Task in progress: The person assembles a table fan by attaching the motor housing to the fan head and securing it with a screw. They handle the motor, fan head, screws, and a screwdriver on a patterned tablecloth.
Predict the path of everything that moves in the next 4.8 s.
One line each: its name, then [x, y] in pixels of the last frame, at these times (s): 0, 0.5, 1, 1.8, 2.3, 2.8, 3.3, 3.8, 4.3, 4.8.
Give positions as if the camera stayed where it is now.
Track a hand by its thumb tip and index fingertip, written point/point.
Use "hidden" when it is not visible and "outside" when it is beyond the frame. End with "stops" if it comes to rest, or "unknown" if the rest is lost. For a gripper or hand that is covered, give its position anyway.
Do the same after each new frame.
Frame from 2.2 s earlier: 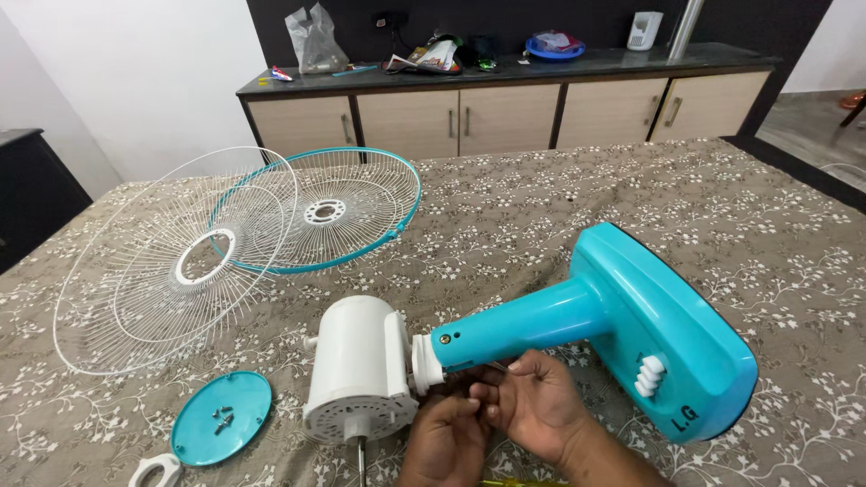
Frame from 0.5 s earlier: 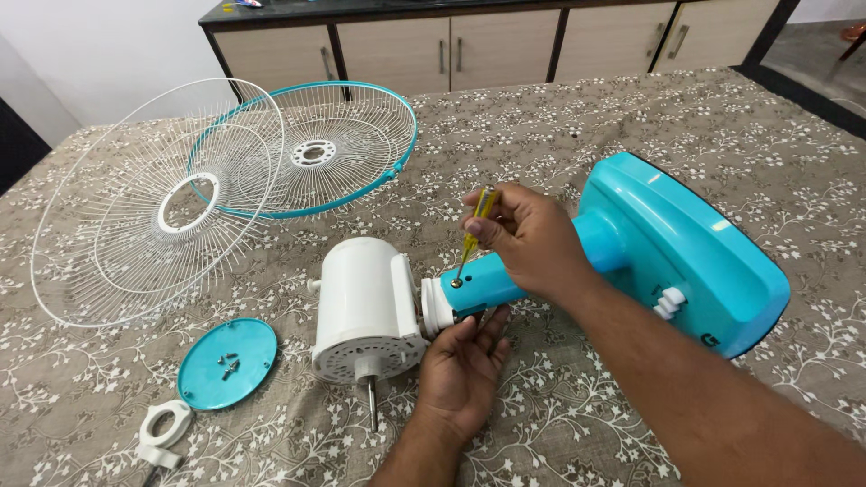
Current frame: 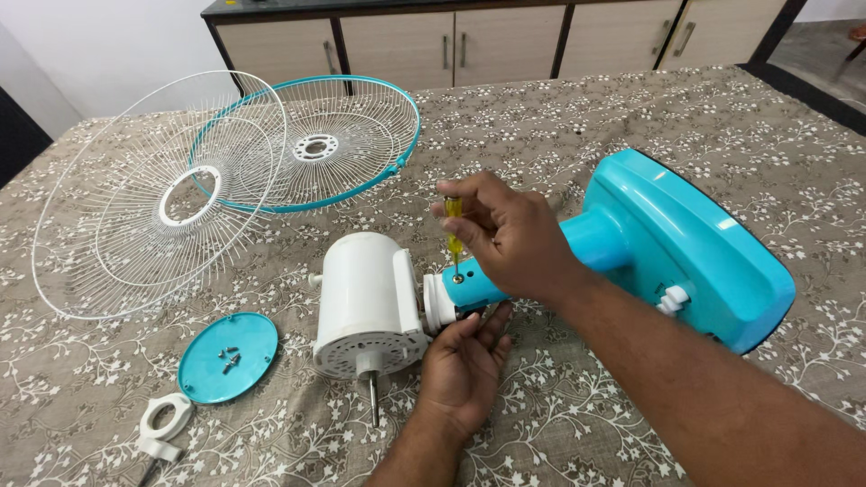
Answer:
yellow screwdriver: [455, 230] [461, 232] [462, 235] [466, 243] [459, 237] [467, 246] [460, 241] [467, 248] [461, 241] [480, 267]
right hand: [441, 228]/[443, 187] [442, 221]/[448, 194] [452, 217]/[447, 191] [449, 225]/[451, 202] [453, 226]/[449, 200] [449, 229]/[454, 209] [459, 231]/[452, 205] [451, 233]/[454, 211] [461, 234]/[457, 208] [462, 281]/[481, 257]

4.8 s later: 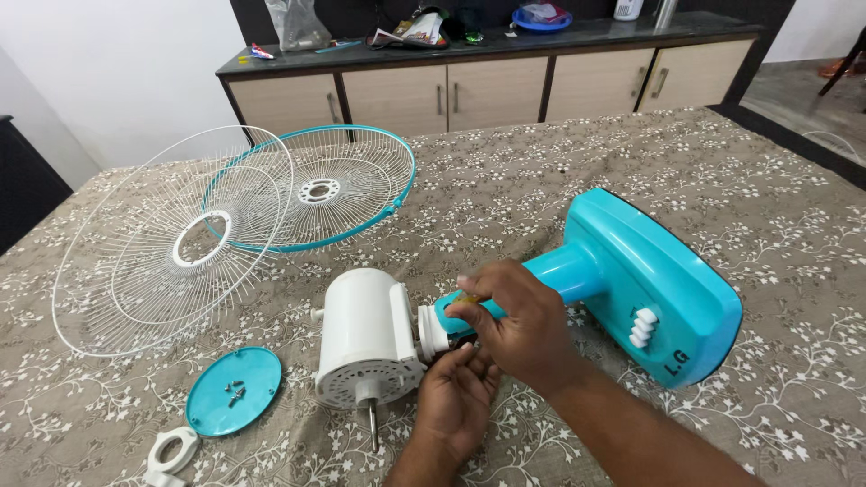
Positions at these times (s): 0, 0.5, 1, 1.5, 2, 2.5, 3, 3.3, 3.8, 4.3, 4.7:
yellow screwdriver: [468, 298] [454, 310] [451, 295] [446, 299] [466, 282] [470, 272] [461, 275] [451, 281] [445, 283] [457, 287] [458, 279]
right hand: [451, 310]/[467, 288] [454, 318]/[457, 295] [445, 292]/[441, 268] [429, 294]/[432, 279] [444, 271]/[468, 266] [459, 269]/[467, 247] [436, 279]/[457, 260] [441, 285]/[447, 261] [430, 288]/[449, 267] [437, 298]/[450, 264] [456, 277]/[458, 254]

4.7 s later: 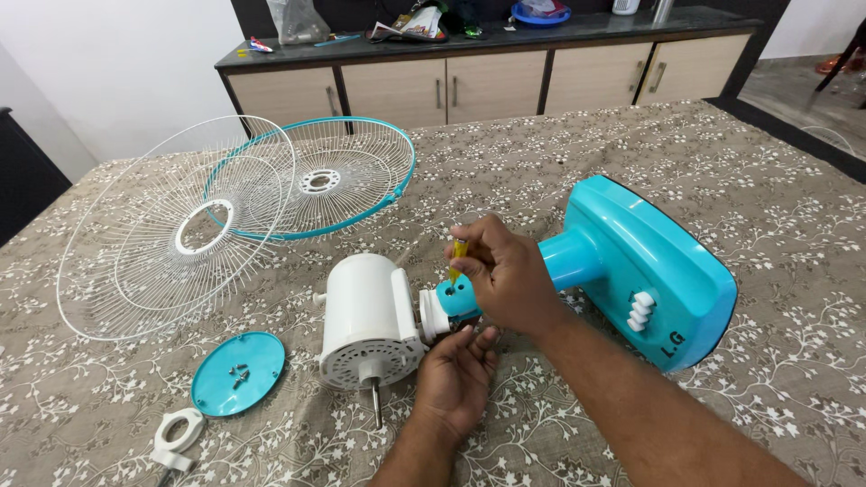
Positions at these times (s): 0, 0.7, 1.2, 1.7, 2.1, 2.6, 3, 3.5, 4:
yellow screwdriver: [457, 258] [444, 264] [450, 256] [461, 250] [460, 260] [456, 289] [453, 288] [449, 285] [465, 262]
right hand: [454, 257]/[457, 234] [440, 266]/[434, 239] [442, 248]/[444, 231] [446, 244]/[466, 226] [454, 257]/[462, 236] [457, 288]/[452, 274] [452, 299]/[452, 286] [435, 286]/[441, 267] [439, 272]/[464, 243]

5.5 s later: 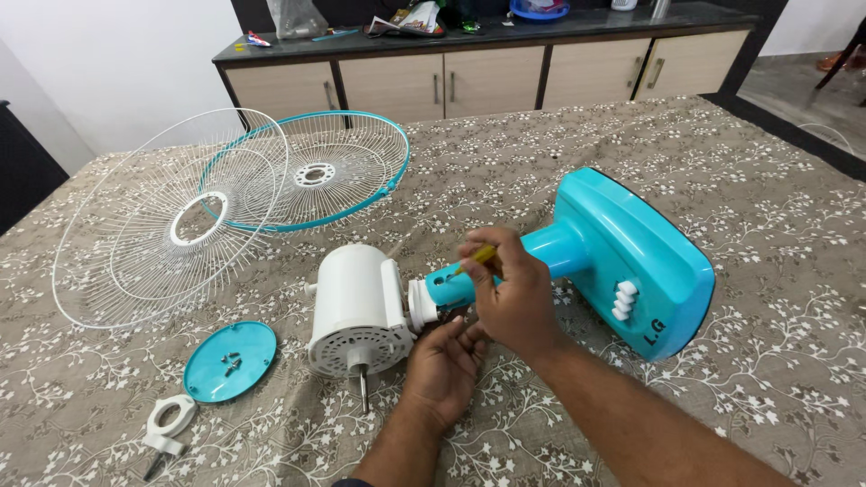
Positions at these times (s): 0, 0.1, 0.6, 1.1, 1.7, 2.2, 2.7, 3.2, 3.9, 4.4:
yellow screwdriver: [475, 260] [499, 256] [526, 259] [533, 256] [533, 259] [494, 285] [467, 292] [465, 271] [507, 305] [529, 307]
turquoise table fan body with white motor: [544, 254] [544, 254] [517, 254] [512, 252] [517, 231] [514, 232] [512, 238] [515, 238] [519, 256] [512, 257]
left hand: [457, 318]/[471, 315] [462, 319]/[471, 313] [453, 308]/[439, 269] [453, 322]/[435, 285] [449, 319]/[425, 260] [445, 318]/[423, 261] [442, 315]/[422, 262] [443, 320]/[424, 265] [446, 324]/[432, 281] [347, 274]/[323, 241]
right hand: [464, 259]/[473, 235] [489, 255]/[501, 230] [515, 255]/[535, 231] [520, 256]/[535, 231] [525, 257]/[547, 235] [482, 289]/[512, 269] [450, 296]/[472, 281] [444, 279]/[463, 257] [492, 306]/[496, 281] [504, 310]/[521, 316]

